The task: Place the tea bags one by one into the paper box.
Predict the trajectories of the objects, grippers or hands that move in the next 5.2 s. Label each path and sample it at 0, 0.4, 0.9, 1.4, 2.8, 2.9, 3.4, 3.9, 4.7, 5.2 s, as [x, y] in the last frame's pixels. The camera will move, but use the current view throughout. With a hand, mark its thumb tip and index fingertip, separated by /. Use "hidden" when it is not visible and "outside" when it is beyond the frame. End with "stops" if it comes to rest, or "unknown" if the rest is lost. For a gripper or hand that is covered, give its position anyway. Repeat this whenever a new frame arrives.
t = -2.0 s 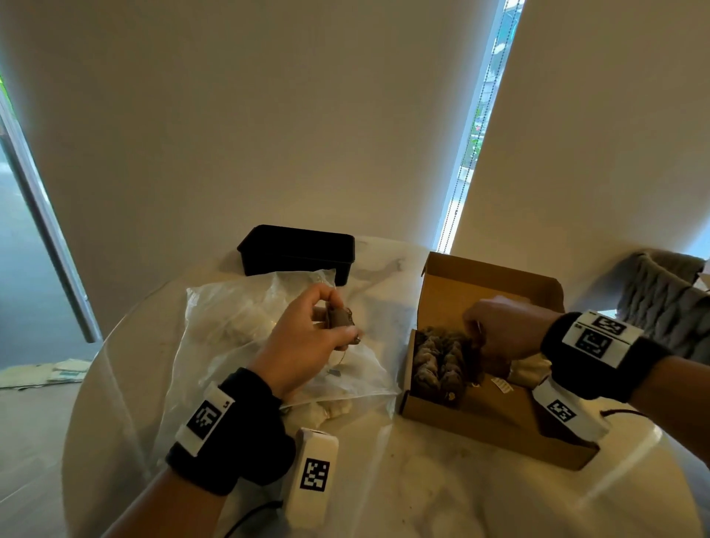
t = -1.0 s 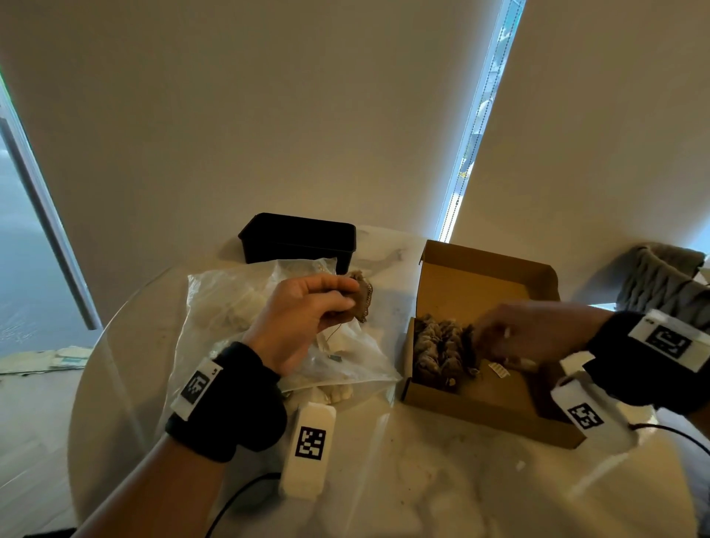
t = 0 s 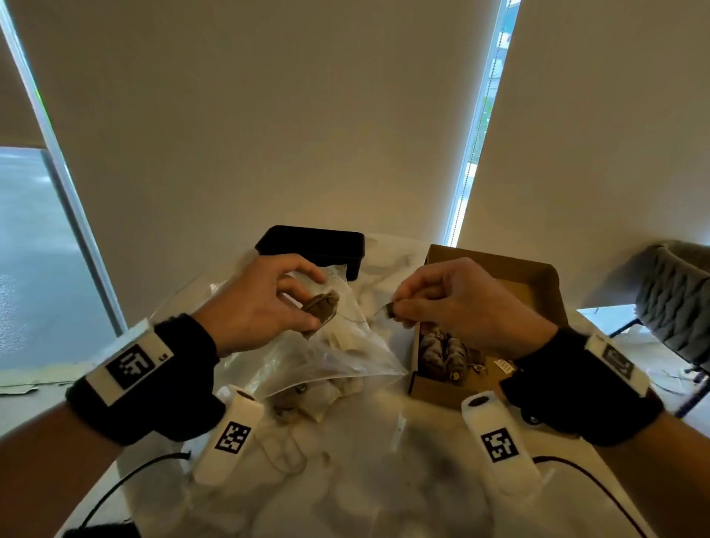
clear plastic bag: [322, 344] [322, 344] [289, 330] [290, 317] [270, 311] [274, 305] [273, 303] [271, 303] [286, 316] [286, 316]
brown tea bag: [321, 310] [349, 323] [474, 345] [472, 346] hidden hidden hidden hidden hidden hidden
bunch of mostly brown tea bags: [311, 394] [311, 394] [311, 394] [311, 394] [282, 393] [277, 395] [277, 389] [307, 372] [423, 282] [410, 315]
left hand: [321, 325]/[329, 283] [315, 358]/[316, 337] [268, 424]/[305, 377] [256, 388]/[295, 322] [232, 389]/[286, 316] [234, 385]/[285, 314] [244, 378]/[285, 308] [250, 384]/[290, 312] [388, 299]/[425, 314] [401, 285]/[435, 296]
right hand: [395, 305]/[391, 303] [357, 307]/[354, 298] [478, 345]/[475, 345] [477, 345]/[474, 343] [319, 395]/[300, 383] [293, 392]/[271, 375] [293, 397]/[290, 391] [332, 368]/[323, 353] [417, 277]/[408, 256] [400, 329]/[386, 300]

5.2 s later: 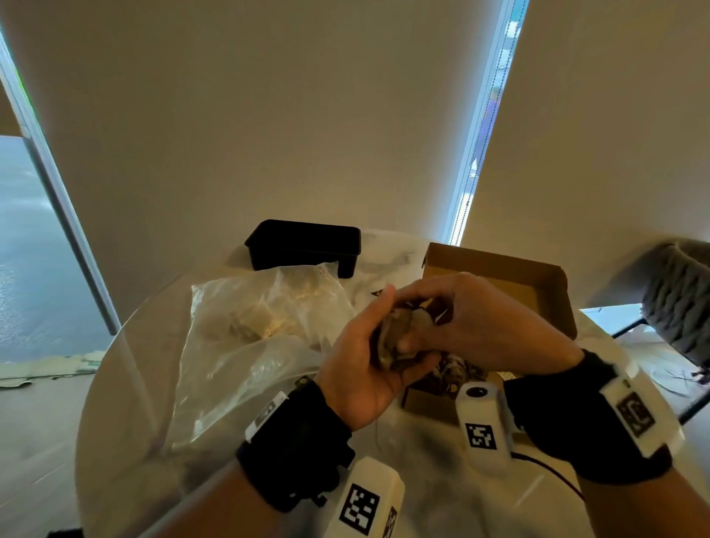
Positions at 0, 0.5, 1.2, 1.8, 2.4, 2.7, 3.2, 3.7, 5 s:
bunch of mostly brown tea bags: [399, 335] [398, 352] [351, 341] [356, 345] [344, 339] [337, 333] [344, 332] [304, 320] [377, 333]
brown tea bag: hidden hidden [436, 305] [414, 316] [398, 327] [425, 288] [395, 308] [354, 310] [477, 353]
left hand: [394, 290]/[432, 303] [426, 357]/[431, 343] [379, 343]/[406, 310] [373, 346]/[405, 323] [368, 342]/[389, 330] [357, 331]/[383, 318] [367, 331]/[399, 316] [331, 326]/[358, 318] [388, 332]/[410, 328]
right hand: [391, 341]/[377, 308] [421, 314]/[402, 296] [450, 295]/[438, 288] [434, 296]/[428, 305] [398, 330]/[383, 317] [437, 289]/[423, 288] [407, 322]/[410, 257] [449, 324]/[440, 335] [477, 339]/[469, 332]

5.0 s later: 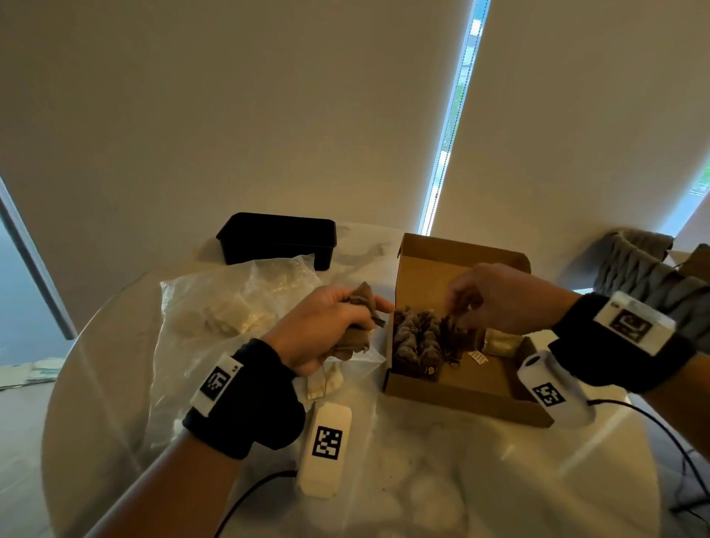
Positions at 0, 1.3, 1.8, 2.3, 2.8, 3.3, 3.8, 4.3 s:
bunch of mostly brown tea bags: [357, 322] [341, 324] [345, 330] [343, 349] [301, 336] [323, 346] [279, 310] [317, 330]
brown tea bag: hidden hidden hidden [357, 318] [418, 276] [384, 298] [318, 252] [361, 268]
left hand: [369, 320]/[390, 314] [355, 320]/[373, 315] [360, 324]/[379, 318] [364, 336]/[380, 304] [325, 321]/[349, 294] [349, 336]/[385, 295] [296, 291]/[315, 246] [335, 314]/[355, 263]
right hand: [452, 323]/[444, 317] [491, 368]/[445, 364] [489, 369]/[444, 361] [359, 318]/[350, 309] [427, 257]/[410, 255] [381, 308]/[383, 279] [431, 276]/[412, 271] [396, 274]/[395, 268]

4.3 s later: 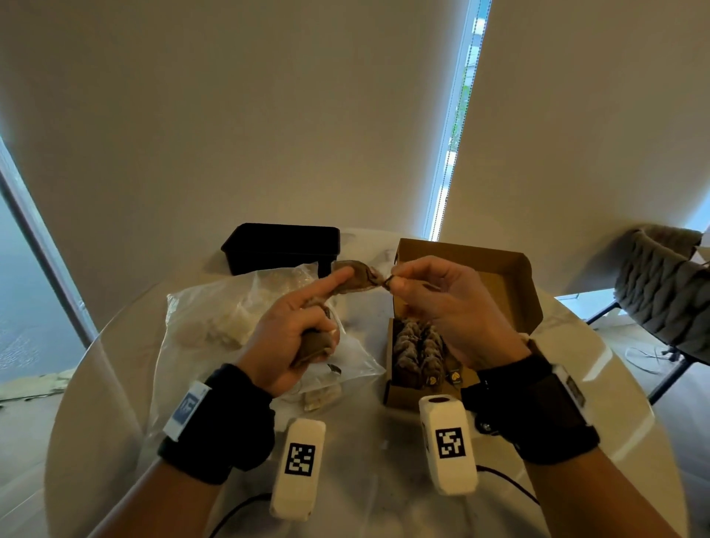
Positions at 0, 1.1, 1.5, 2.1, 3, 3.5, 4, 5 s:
bunch of mostly brown tea bags: [314, 342] [316, 330] [321, 329] [323, 331] [311, 309] [323, 324] [316, 324] [303, 324]
brown tea bag: [357, 277] [459, 356] [455, 360] [451, 359] hidden hidden hidden hidden
brown tea bag: hidden hidden hidden hidden [336, 306] [350, 315] [302, 280] [457, 353]
cream tea bag: hidden hidden hidden hidden [305, 299] hidden hidden [304, 325]
left hand: [332, 325]/[352, 273] [320, 313]/[323, 293] [325, 317]/[328, 288] [326, 317]/[334, 288] [330, 297]/[329, 283] [360, 314]/[366, 322] [293, 275]/[302, 290] [306, 302]/[314, 287]
right hand: [392, 284]/[391, 278] [471, 345]/[473, 332] [491, 374]/[445, 376] [493, 378]/[439, 369] [345, 318]/[345, 322] [367, 314]/[359, 318] [425, 284]/[400, 282] [455, 342]/[460, 346]

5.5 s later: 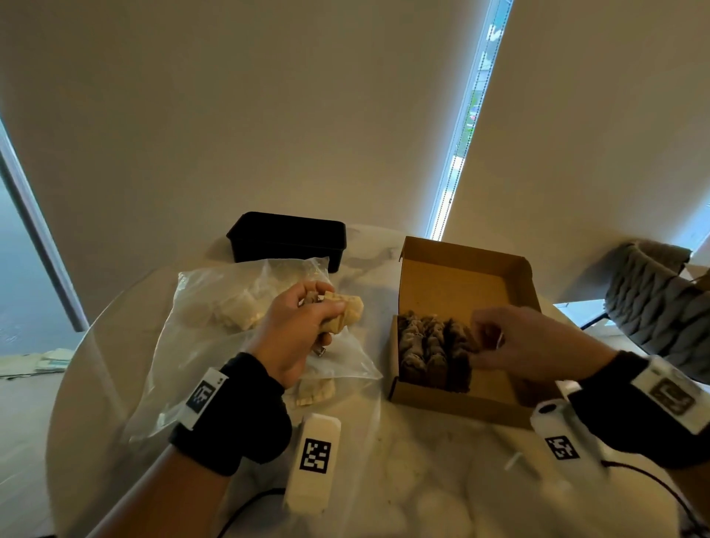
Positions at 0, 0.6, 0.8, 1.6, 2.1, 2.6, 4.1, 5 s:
clear plastic bag: [227, 331] [227, 331] [227, 331] [227, 331] [227, 331] [227, 331] [272, 319] [259, 327]
cream tea bag: [342, 311] [362, 318] [380, 327] [508, 345] [502, 348] stops
brown tea bag: hidden hidden hidden [333, 318] [354, 311] [375, 314] [458, 333] [453, 372]
left hand: [342, 301]/[338, 293] [362, 307]/[357, 301] [378, 317]/[375, 309] [330, 314]/[361, 284] [366, 324]/[371, 310] [366, 320]/[382, 312] [292, 395]/[294, 381] [193, 393]/[244, 302]
right hand: [464, 361]/[473, 352] [454, 362]/[439, 364] [393, 332]/[388, 322] [510, 335]/[514, 336] [490, 333]/[499, 324] [445, 319]/[455, 294] [449, 317]/[451, 315] [472, 385]/[436, 390]

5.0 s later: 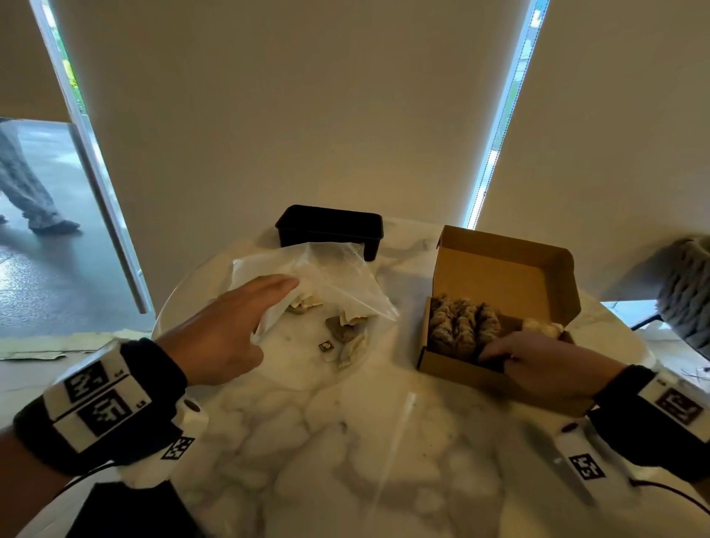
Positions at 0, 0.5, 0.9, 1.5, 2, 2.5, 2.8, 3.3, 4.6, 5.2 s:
clear plastic bag: [311, 300] [310, 300] [303, 307] [313, 264] [325, 300] [322, 300] [317, 295] stops
bunch of cream and brown tea bags: [347, 336] [347, 336] [347, 336] [336, 321] [340, 386] [341, 390] [341, 373] [340, 366] [425, 303] [395, 285]
left hand: [257, 352]/[298, 277] [240, 339]/[290, 279] [225, 334]/[268, 282] [238, 339]/[305, 276] [269, 349]/[319, 289] [277, 355]/[317, 293] [289, 373]/[323, 342] [312, 368]/[309, 369] [430, 273]/[459, 287] [406, 260]/[408, 265]
right hand: [505, 362]/[469, 365] [393, 269]/[387, 283] [332, 261]/[334, 261] [347, 155]/[351, 170] [344, 189]/[341, 178] [353, 431]/[356, 410] [360, 375]/[330, 346] [349, 378]/[319, 368] [430, 298]/[435, 251] [480, 248]/[480, 238]

